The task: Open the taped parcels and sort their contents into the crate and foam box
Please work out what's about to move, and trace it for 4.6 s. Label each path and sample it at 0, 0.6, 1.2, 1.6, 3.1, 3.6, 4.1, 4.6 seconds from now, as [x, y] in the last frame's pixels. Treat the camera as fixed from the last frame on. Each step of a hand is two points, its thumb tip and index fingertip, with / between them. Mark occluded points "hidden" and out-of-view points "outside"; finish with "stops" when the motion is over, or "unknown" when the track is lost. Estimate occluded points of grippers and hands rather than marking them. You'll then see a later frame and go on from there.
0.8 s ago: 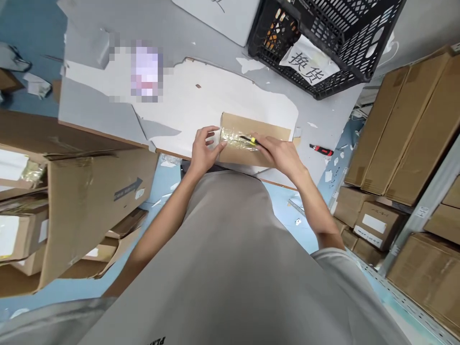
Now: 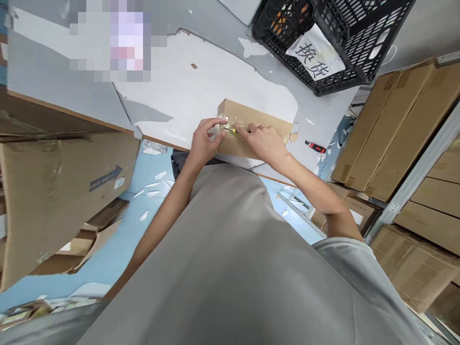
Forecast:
taped cardboard parcel: [254, 130] [254, 134] [218, 129] [219, 128] [261, 143] [266, 144] [270, 142] [268, 140]
yellow and black utility knife: [233, 130] [279, 142] [251, 140] [257, 141] [292, 141] [289, 148] [251, 157] [244, 152]
left hand: [227, 134]/[225, 123] [230, 131]/[224, 122] [200, 118]/[184, 114] [201, 116]/[185, 113] [234, 133]/[228, 119] [249, 127]/[240, 122] [247, 134]/[241, 124] [246, 131]/[238, 122]
right hand: [247, 137]/[235, 124] [287, 145]/[279, 143] [266, 146]/[255, 141] [271, 149]/[260, 143] [287, 142]/[289, 141] [285, 156]/[286, 139] [254, 163]/[251, 146] [249, 162]/[246, 146]

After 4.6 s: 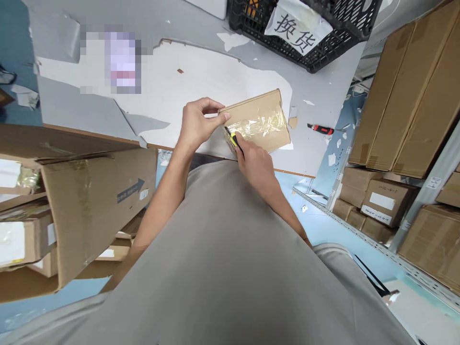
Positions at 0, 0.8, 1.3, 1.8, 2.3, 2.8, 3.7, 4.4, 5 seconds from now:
taped cardboard parcel: [257, 124] [259, 127] [258, 126] [255, 126] [251, 129] [255, 126] [254, 126] [252, 118] [248, 115]
yellow and black utility knife: [234, 140] [236, 145] [237, 152] [293, 131] [286, 139] [285, 141] [283, 141] [232, 143] [259, 139]
left hand: [232, 118]/[223, 111] [235, 117]/[224, 114] [234, 115]/[224, 113] [226, 106]/[220, 103] [224, 158]/[221, 132] [233, 160]/[227, 130] [230, 161]/[223, 132] [237, 159]/[222, 132] [233, 156]/[217, 133]
right hand: [239, 149]/[235, 134] [241, 155]/[237, 139] [245, 166]/[238, 154] [291, 137]/[291, 126] [283, 147]/[285, 135] [282, 148]/[285, 136] [280, 147]/[282, 136] [239, 154]/[234, 140] [259, 145]/[253, 136]

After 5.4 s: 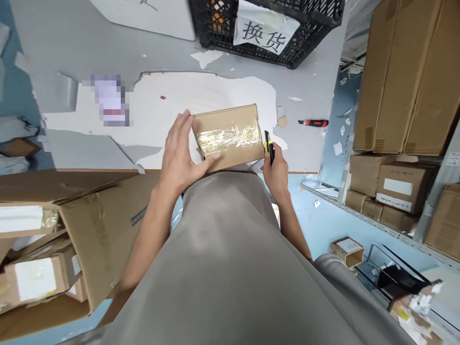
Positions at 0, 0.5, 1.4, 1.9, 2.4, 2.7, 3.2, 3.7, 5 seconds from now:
taped cardboard parcel: [229, 139] [227, 136] [229, 141] [229, 139] [226, 138] [202, 141] [200, 149] [234, 145] [233, 143]
yellow and black utility knife: [270, 148] [265, 141] [266, 152] [263, 140] [266, 155] [276, 142] [249, 141] [276, 134] [229, 146]
left hand: [222, 159]/[202, 117] [249, 143]/[254, 124] [251, 147]/[256, 130] [254, 150]/[258, 130] [253, 149]/[255, 127] [218, 152]/[218, 129] [179, 163]/[172, 142] [208, 156]/[200, 139] [207, 154]/[202, 140]
right hand: [266, 153]/[266, 141] [265, 148]/[262, 133] [267, 161]/[266, 150] [261, 150]/[264, 137] [270, 167]/[268, 157] [273, 140]/[270, 135] [247, 135]/[245, 134] [272, 141]/[271, 130] [240, 150]/[235, 146]

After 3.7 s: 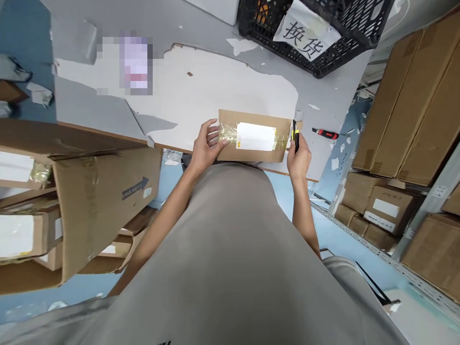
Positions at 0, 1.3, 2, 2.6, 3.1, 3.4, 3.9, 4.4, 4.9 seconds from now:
taped cardboard parcel: [254, 137] [253, 135] [230, 134] [231, 134] [229, 136] [227, 136] [212, 129] [263, 128] [267, 131]
yellow and black utility knife: [295, 135] [249, 137] [240, 136] [274, 143] [274, 148] [265, 149] [257, 148] [299, 132] [295, 131]
left hand: [228, 142]/[221, 124] [227, 139]/[222, 125] [205, 123]/[196, 121] [206, 122]/[197, 120] [203, 120]/[194, 119] [202, 120]/[193, 118] [173, 108]/[162, 109] [229, 130]/[229, 133] [251, 113]/[244, 103]
right hand: [291, 141]/[290, 131] [260, 142]/[255, 138] [254, 141]/[248, 140] [285, 147]/[277, 146] [280, 150]/[272, 147] [269, 151]/[262, 146] [259, 139]/[254, 140] [296, 134]/[294, 126] [294, 137]/[296, 124]

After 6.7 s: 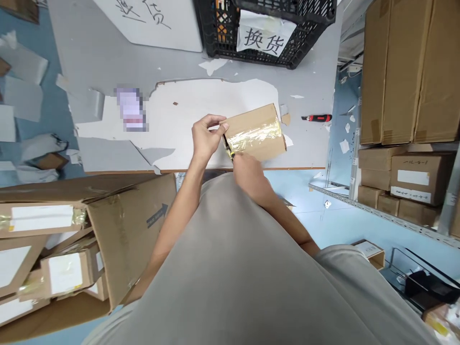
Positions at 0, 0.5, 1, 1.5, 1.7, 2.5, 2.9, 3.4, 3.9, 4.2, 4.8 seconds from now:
taped cardboard parcel: [254, 135] [250, 135] [217, 139] [215, 137] [216, 139] [216, 139] [216, 138] [215, 136] [217, 139] [215, 135] [219, 141]
yellow and black utility knife: [229, 150] [291, 135] [258, 136] [251, 131] [251, 131] [257, 149] [256, 147] [253, 144] [271, 154] [279, 136] [279, 143]
left hand: [229, 121]/[223, 120] [224, 127]/[220, 116] [203, 129]/[184, 113] [206, 127]/[185, 115] [206, 129]/[185, 117] [204, 127]/[185, 116] [205, 127]/[185, 116] [204, 126]/[186, 116] [205, 128]/[185, 117] [203, 124]/[183, 111] [206, 128]/[187, 117]
right hand: [243, 168]/[235, 165] [288, 135]/[283, 133] [256, 139]/[252, 140] [251, 138]/[251, 132] [257, 144]/[253, 136] [262, 157]/[260, 154] [261, 154]/[258, 152] [256, 151]/[254, 141] [269, 143]/[263, 146] [278, 140]/[281, 135] [255, 133]/[243, 140]

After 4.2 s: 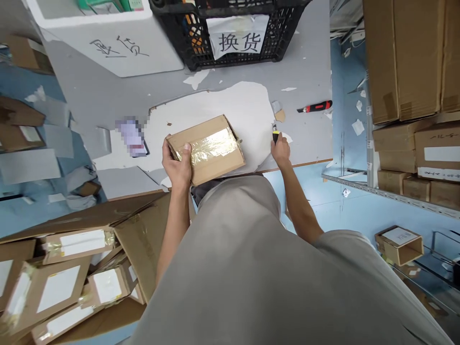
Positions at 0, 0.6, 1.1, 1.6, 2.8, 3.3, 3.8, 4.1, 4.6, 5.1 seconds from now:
taped cardboard parcel: [206, 150] [211, 156] [214, 160] [214, 155] [240, 143] [204, 141] [216, 138] [217, 138] [218, 145] [220, 139]
left hand: [191, 144]/[173, 133] [195, 146]/[177, 137] [199, 150]/[183, 143] [199, 149]/[182, 139] [200, 140]/[211, 149] [159, 135]/[169, 144] [183, 142]/[185, 149] [184, 142]/[189, 153] [195, 171]/[189, 162] [216, 172]/[179, 144]
right hand: [274, 140]/[278, 133] [245, 140]/[235, 149] [261, 147]/[252, 159] [247, 149]/[244, 141] [278, 133]/[280, 136] unknown

